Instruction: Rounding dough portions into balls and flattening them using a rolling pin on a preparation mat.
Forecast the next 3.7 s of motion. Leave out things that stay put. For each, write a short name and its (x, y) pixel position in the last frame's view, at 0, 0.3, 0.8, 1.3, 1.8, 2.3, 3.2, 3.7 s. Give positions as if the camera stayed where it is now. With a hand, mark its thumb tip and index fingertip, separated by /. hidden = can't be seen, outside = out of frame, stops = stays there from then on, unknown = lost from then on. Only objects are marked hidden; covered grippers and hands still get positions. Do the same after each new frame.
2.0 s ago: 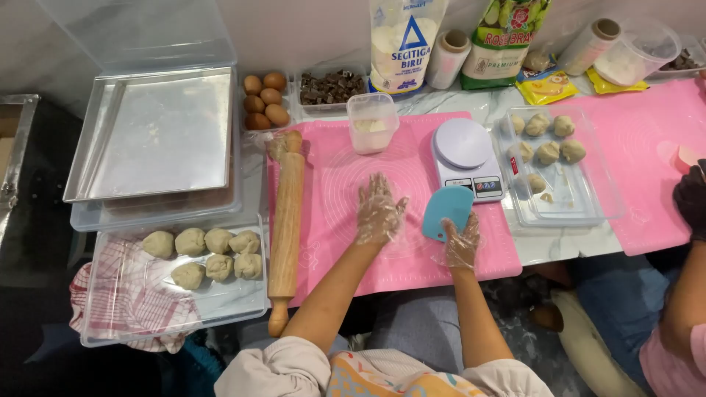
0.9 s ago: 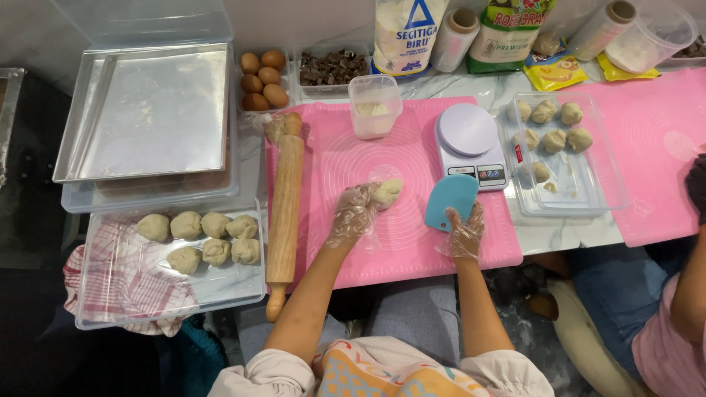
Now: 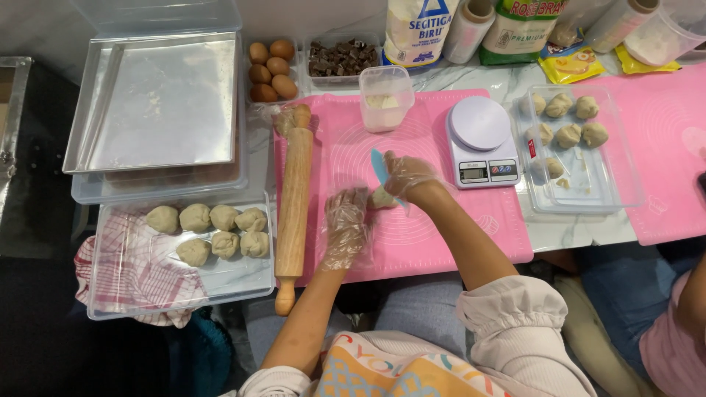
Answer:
blue plastic dough scraper: (381, 169) (373, 168) (385, 173) (424, 160) (422, 168) stops
smooth beige dough ball: (382, 198) (378, 197) (379, 195) (381, 197) (373, 192) (371, 195) (375, 207) (411, 199)
lumpy beige dough portion: hidden hidden hidden (395, 188) (406, 185) (417, 183) (385, 192) (364, 198)
left hand: (374, 220)/(365, 190) (387, 215)/(378, 191) (380, 204)/(379, 197) (396, 210)/(375, 190) (389, 201)/(379, 189) (388, 194)/(375, 178) (364, 187)/(383, 185) (344, 192)/(386, 185)
right hand: (391, 183)/(392, 158) (375, 166)/(385, 174) (384, 195)/(398, 168) (420, 168)/(443, 130) (397, 209)/(380, 179) (407, 190)/(408, 173) (448, 207)/(415, 163) (411, 205)/(415, 181)

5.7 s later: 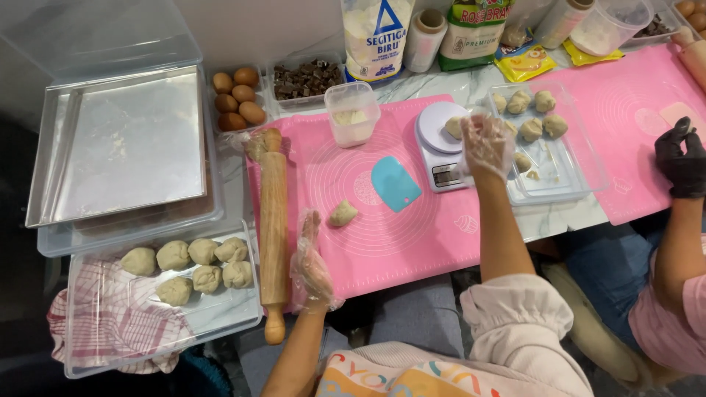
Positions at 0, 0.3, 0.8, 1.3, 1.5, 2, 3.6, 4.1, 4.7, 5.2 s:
smooth beige dough ball: (455, 128) (444, 130) (346, 173) (331, 177) stops
lumpy beige dough portion: (342, 214) (342, 214) (342, 214) (352, 217) (356, 219) hidden (446, 132) (424, 154) (447, 120) (453, 125)
left hand: (293, 237)/(310, 213) (286, 248)/(295, 218) (289, 251)/(290, 223) (291, 254)/(289, 226) (287, 254)/(293, 222) (290, 251)/(300, 224) (309, 264)/(303, 249) (304, 247)/(298, 245) (307, 260)/(301, 247) (303, 254)/(313, 232)
right hand: (455, 122)/(468, 129) (440, 122)/(463, 118) (349, 174)/(338, 162) (332, 225)/(335, 203) (349, 223)/(345, 221) (343, 240)/(335, 223) (442, 134)/(451, 114) (420, 196)/(424, 162) (441, 120)/(448, 117) (356, 214)/(360, 202)

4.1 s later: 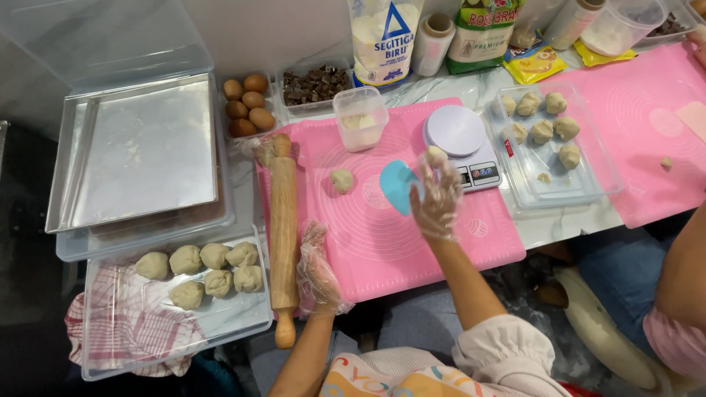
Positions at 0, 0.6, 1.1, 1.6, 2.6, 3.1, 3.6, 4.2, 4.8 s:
blue plastic dough scraper: (397, 185) (397, 185) (397, 185) (397, 185) (397, 189) (394, 189) (402, 189) (374, 188) (370, 193)
smooth beige dough ball: (341, 181) (341, 181) (341, 181) (341, 181) (341, 181) (335, 183) (362, 190) (360, 208) (361, 207)
lumpy beige dough portion: (436, 157) (458, 123) (466, 127) stops
left hand: (315, 249)/(309, 248) (318, 262)/(312, 249) (315, 256)/(325, 235) (317, 249)/(326, 228) (389, 219)/(398, 207) (351, 185)/(335, 169) (366, 200)/(361, 183) (371, 224)/(352, 199) (369, 226)/(360, 200)
right hand: (432, 199)/(435, 165) (452, 122)/(460, 120) (368, 216)/(371, 205) (371, 213)/(374, 209) (403, 169)/(414, 175) (390, 190)/(404, 175) (396, 182)/(418, 173) (366, 188)/(378, 168) (366, 197)/(378, 177)

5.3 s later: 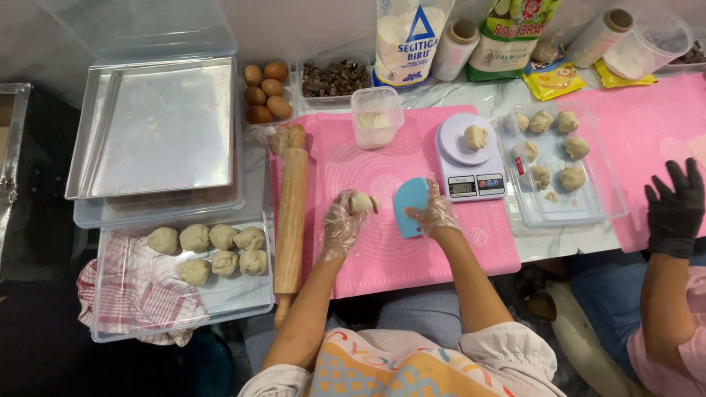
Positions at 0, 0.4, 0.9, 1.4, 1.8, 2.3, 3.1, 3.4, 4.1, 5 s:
blue plastic dough scraper: (410, 205) (413, 206) (417, 207) (417, 207) (417, 207) (417, 207) (417, 207) (416, 208) (362, 171) (390, 168)
left hand: (365, 212)/(356, 194) (368, 208)/(358, 190) (366, 213)/(352, 194) (359, 230)/(351, 207) (359, 232)/(355, 214) (360, 234)/(359, 222) (406, 242)/(405, 229) (409, 251)/(408, 233) (370, 209)/(350, 195) (371, 207)/(353, 191)
right hand: (405, 212)/(423, 183) (387, 198)/(391, 189) (390, 192)/(387, 189) (496, 126)/(495, 128) (380, 229)/(387, 237) (376, 232)/(387, 241) (435, 220)/(436, 219) (436, 217)/(437, 219) (376, 180)/(378, 163) (388, 184)/(400, 165)

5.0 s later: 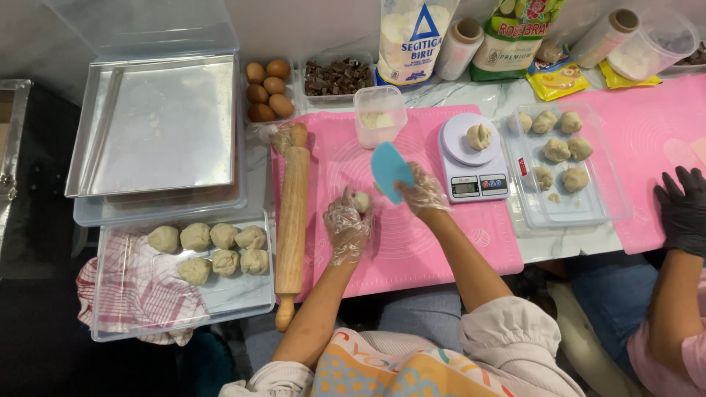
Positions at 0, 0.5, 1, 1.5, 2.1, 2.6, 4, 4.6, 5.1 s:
blue plastic dough scraper: (390, 171) (395, 185) stops
smooth beige dough ball: (361, 202) (359, 205) (363, 203) (361, 202) (361, 202) (361, 202) (362, 205) (418, 172) (472, 141)
left hand: (372, 209)/(353, 193) (367, 213)/(354, 197) (367, 206)/(352, 191) (357, 224)/(346, 212) (351, 226)/(342, 215) (350, 224)/(340, 215) (347, 224)/(341, 217) (347, 228)/(341, 218) (378, 234)/(365, 208)
right hand: (388, 186)/(400, 166) (372, 198)/(373, 193) (484, 123)/(493, 122) (396, 209)/(398, 209) (484, 122)/(487, 125) (504, 118)/(510, 119) (357, 202)/(365, 186) (469, 133)/(471, 127) (389, 194)/(403, 183)

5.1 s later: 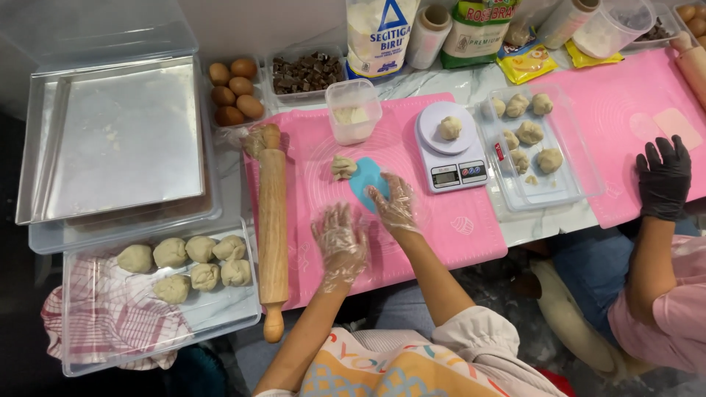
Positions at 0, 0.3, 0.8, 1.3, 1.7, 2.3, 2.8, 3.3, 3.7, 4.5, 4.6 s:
blue plastic dough scraper: (368, 183) (369, 183) (369, 186) (395, 182) (393, 186) (396, 191) stops
smooth beige dough ball: (449, 128) (449, 128) (449, 128) (449, 128) (449, 128) (445, 127) (469, 128) (454, 131) (465, 126) stops
lumpy beige dough portion: (343, 168) (343, 168) (343, 168) (343, 168) (336, 167) (340, 166) (395, 157) (438, 124) (446, 124) stops
left hand: (362, 230)/(346, 205) (365, 240)/(362, 207) (368, 239)/(364, 206) (354, 192)/(328, 169) (346, 184)/(348, 178) (355, 173)/(351, 168) (395, 152)/(398, 165) (429, 98)/(441, 99) (431, 89)/(442, 103) (346, 164)/(361, 163) (344, 170)/(359, 171)
right hand: (370, 188)/(383, 176) (377, 180)/(391, 178) (380, 174)/(389, 180) (390, 184)/(403, 177) (389, 187)/(404, 178) (436, 127)/(448, 110) (466, 131)/(470, 121) (475, 111)/(480, 113) (462, 119)/(468, 115) (501, 152)/(488, 150) (499, 192)/(488, 187)

